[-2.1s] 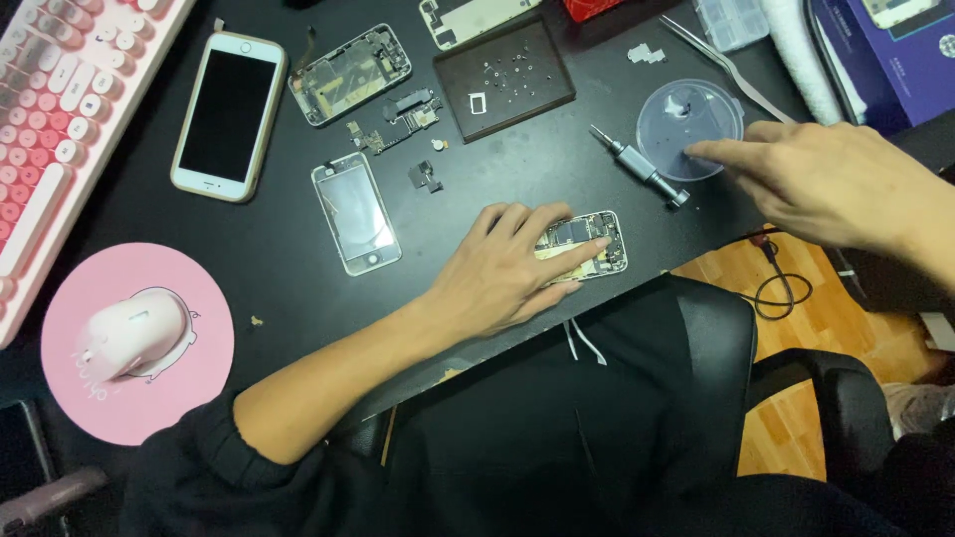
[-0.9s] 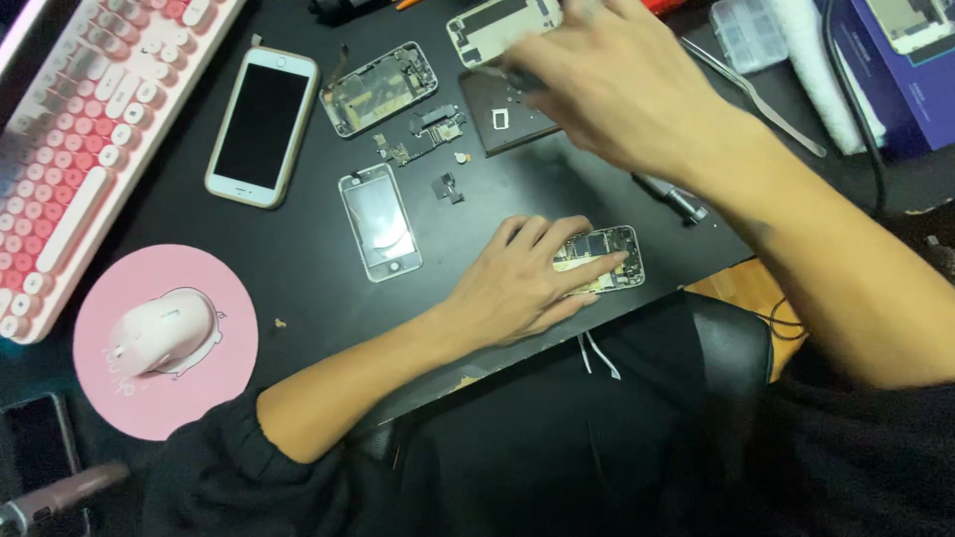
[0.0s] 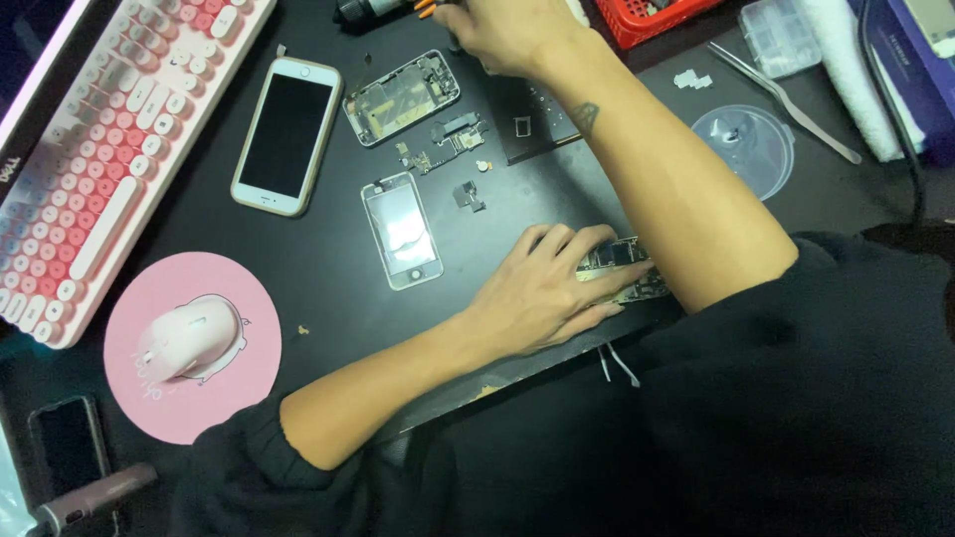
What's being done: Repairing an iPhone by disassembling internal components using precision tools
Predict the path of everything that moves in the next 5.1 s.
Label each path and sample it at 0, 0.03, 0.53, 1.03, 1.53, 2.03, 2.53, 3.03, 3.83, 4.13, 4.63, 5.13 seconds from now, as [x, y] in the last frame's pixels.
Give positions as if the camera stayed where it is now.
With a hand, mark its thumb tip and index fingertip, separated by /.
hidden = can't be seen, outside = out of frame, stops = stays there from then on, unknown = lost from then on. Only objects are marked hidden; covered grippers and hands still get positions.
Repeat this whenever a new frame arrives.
opened iPhone with exposed logic board: [612, 274] [612, 274] [610, 277] [614, 299] stops
silver-blue precision screwdriver: [686, 195] [686, 195] [686, 195] [687, 188] [709, 206] [707, 237] [698, 245] stops
dark gray precision screwdriver: [487, 50] [485, 48] [457, 29] stops
left hand: [615, 304]/[646, 265] [615, 305]/[645, 266] [615, 309]/[639, 249] [619, 330]/[621, 280] [622, 332]/[616, 279] [620, 331]/[606, 288] [623, 331]/[605, 291] [622, 330]/[605, 286] [621, 330]/[605, 286] [622, 331]/[603, 289] stops

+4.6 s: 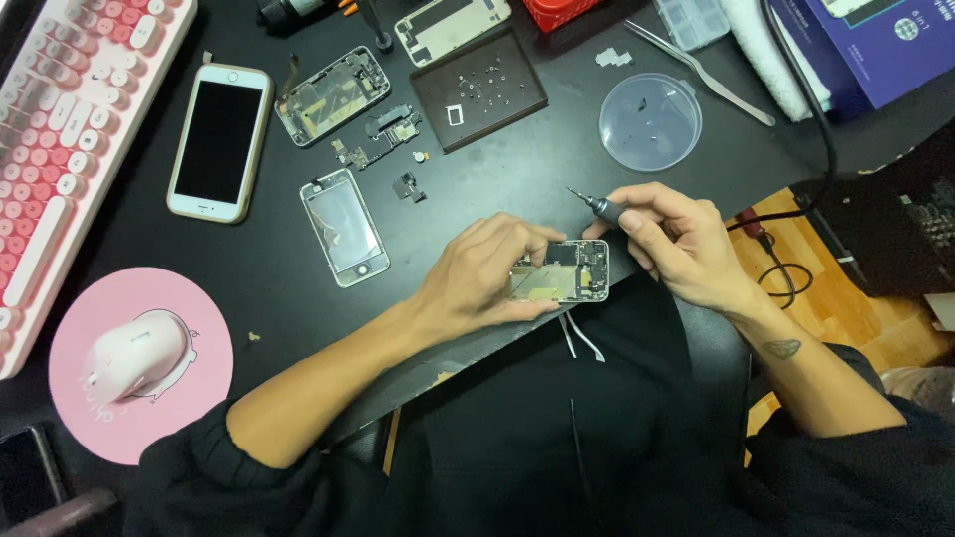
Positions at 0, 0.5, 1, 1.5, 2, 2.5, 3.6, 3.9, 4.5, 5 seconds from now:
opened iPhone with exposed logic board: [552, 272] [551, 271] [552, 272] [552, 271] [552, 273] [552, 272] [552, 264] [546, 263] [539, 267] [533, 267]
silver-blue precision screwdriver: [616, 213] [616, 213] [616, 214] [616, 214] [615, 214] [615, 215] [622, 224] [631, 233] [619, 253] [575, 258]
left hand: [562, 303]/[536, 264] [561, 302]/[536, 268] [561, 302]/[534, 270] [562, 302]/[535, 271] [562, 303]/[535, 271] [562, 303]/[535, 270] [560, 306]/[551, 232] [545, 313]/[538, 196] [505, 250]/[514, 218] [505, 322]/[521, 202]
right hand: [623, 215]/[603, 209] [623, 213]/[604, 210] [621, 215]/[602, 208] [618, 215]/[600, 209] [618, 216]/[598, 208] [618, 216]/[599, 209] [620, 229]/[615, 203] [611, 242]/[613, 218] [605, 261]/[606, 248] [555, 272]/[552, 255]

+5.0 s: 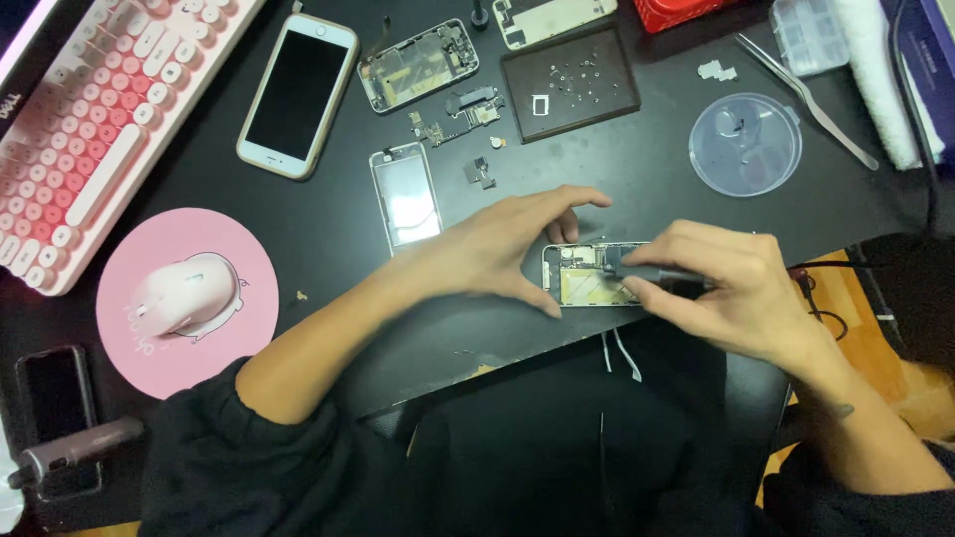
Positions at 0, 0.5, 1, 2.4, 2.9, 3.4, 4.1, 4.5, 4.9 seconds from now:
silver-blue precision screwdriver: [654, 273] [654, 259] [652, 261] [698, 262] [689, 261] hidden hidden hidden hidden
right hand: [629, 284]/[628, 266] [625, 268]/[627, 256] [623, 268]/[627, 256] [669, 268]/[669, 257] [655, 277]/[662, 263] [623, 263]/[665, 265] [633, 291]/[609, 237] [649, 293]/[597, 234] [625, 282]/[604, 219]

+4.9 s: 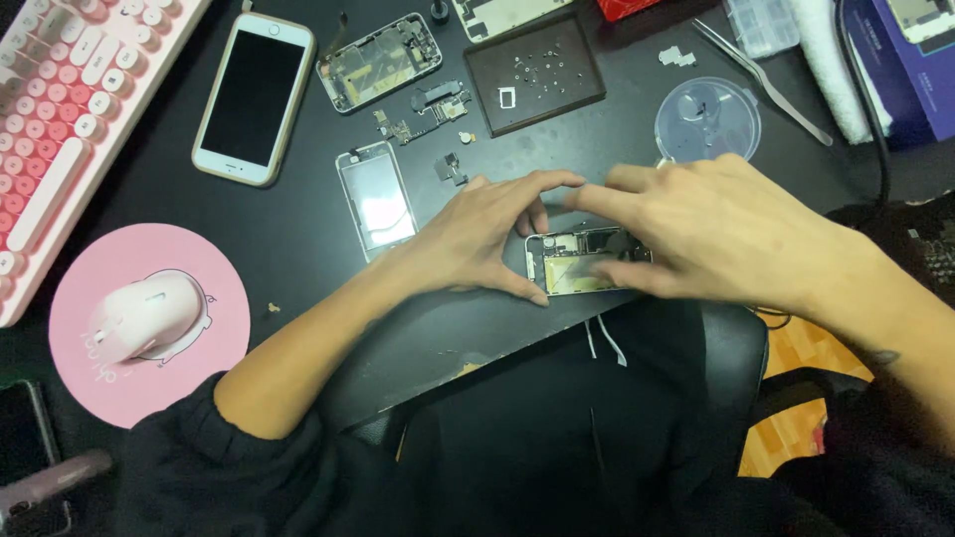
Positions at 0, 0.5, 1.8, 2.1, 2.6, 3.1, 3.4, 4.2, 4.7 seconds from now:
opened iPhone with exposed logic board: [588, 261] [589, 263] [592, 262] [591, 262] [593, 263] [593, 262] [594, 261] [597, 262] [608, 269]
silver-blue precision screwdriver: hidden hidden hidden hidden [777, 135] [776, 137] [773, 139] [710, 215] [677, 252]
left hand: [550, 311]/[577, 188] [550, 312]/[577, 187] [551, 313]/[579, 188] [551, 312]/[577, 189] [552, 313]/[577, 193] [551, 312]/[576, 192] [551, 312]/[576, 193] [569, 319]/[587, 179] [579, 308]/[591, 178]
right hand: [604, 269]/[580, 208] [607, 258]/[606, 220] [616, 261]/[654, 254] [627, 255]/[655, 250] [780, 159]/[738, 112] [793, 160]/[742, 121] [788, 162]/[736, 123] [689, 232]/[673, 210] [652, 268]/[641, 248]

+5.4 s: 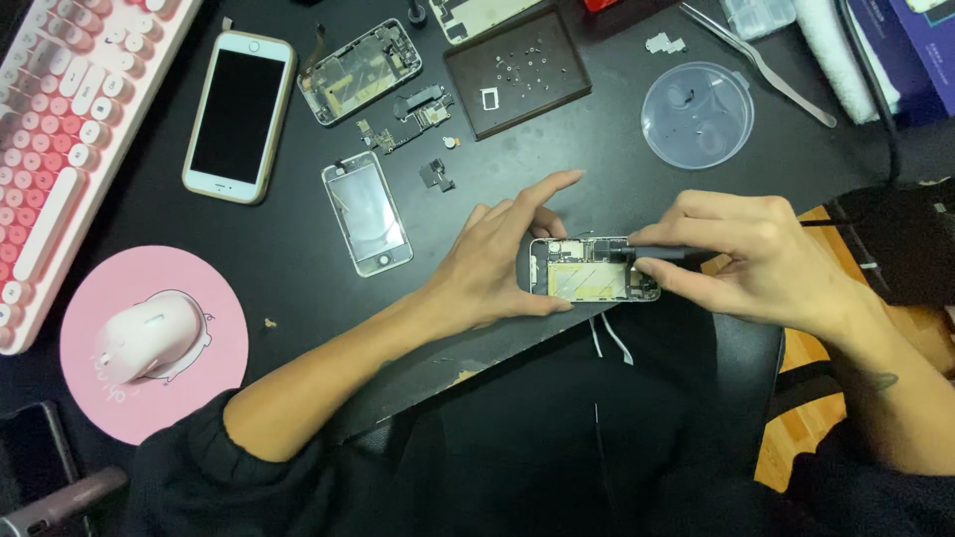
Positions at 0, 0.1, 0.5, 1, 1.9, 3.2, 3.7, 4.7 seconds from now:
opened iPhone with exposed logic board: [594, 270] [594, 270] [597, 272] [601, 273] [596, 269] [571, 277] [567, 278] [561, 259]
silver-blue precision screwdriver: [660, 252] [664, 252] [723, 265] [716, 272] [727, 281] [696, 289] [688, 293] [687, 291]
left hand: [569, 311]/[573, 181] [568, 311]/[575, 185] [574, 309]/[590, 198] [575, 304]/[593, 213] [569, 304]/[583, 198] [562, 309]/[590, 241] [564, 317]/[589, 243] [569, 298]/[571, 225]
right hand: [643, 265]/[634, 243] [649, 263]/[642, 243] [693, 271]/[692, 250] [688, 281]/[685, 259] [697, 292]/[691, 271] [676, 302]/[666, 283] [669, 307]/[658, 286] [681, 314]/[668, 276]

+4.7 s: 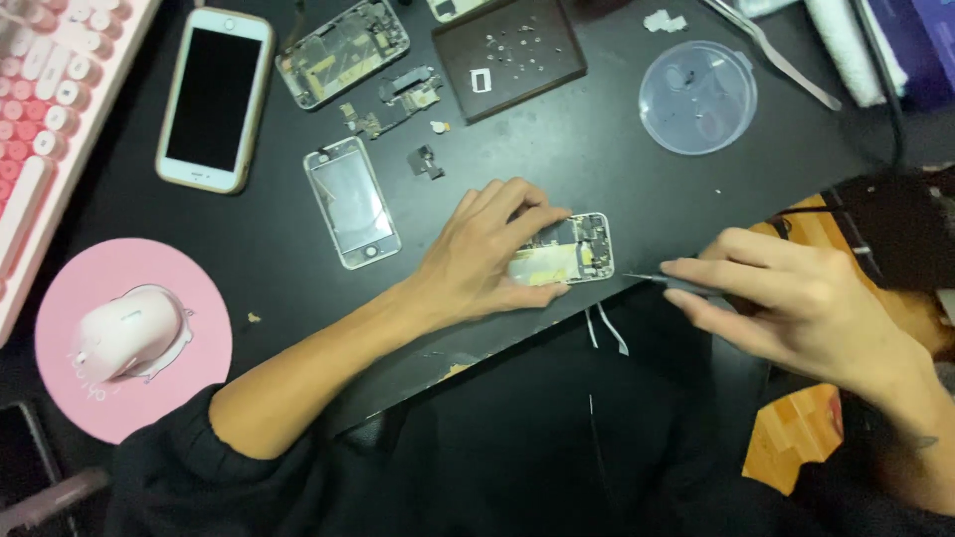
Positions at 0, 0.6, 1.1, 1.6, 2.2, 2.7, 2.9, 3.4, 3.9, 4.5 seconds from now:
silver-blue precision screwdriver: [686, 285] [647, 277] hidden hidden hidden hidden hidden hidden hidden hidden
right hand: [680, 308]/[667, 269] [654, 299]/[636, 267] [612, 275]/[641, 268] [673, 284]/[615, 271] [591, 288]/[616, 250] [588, 263]/[620, 239] [637, 291]/[571, 246] [627, 281]/[576, 239] [589, 287]/[569, 229] [622, 271]/[623, 259]

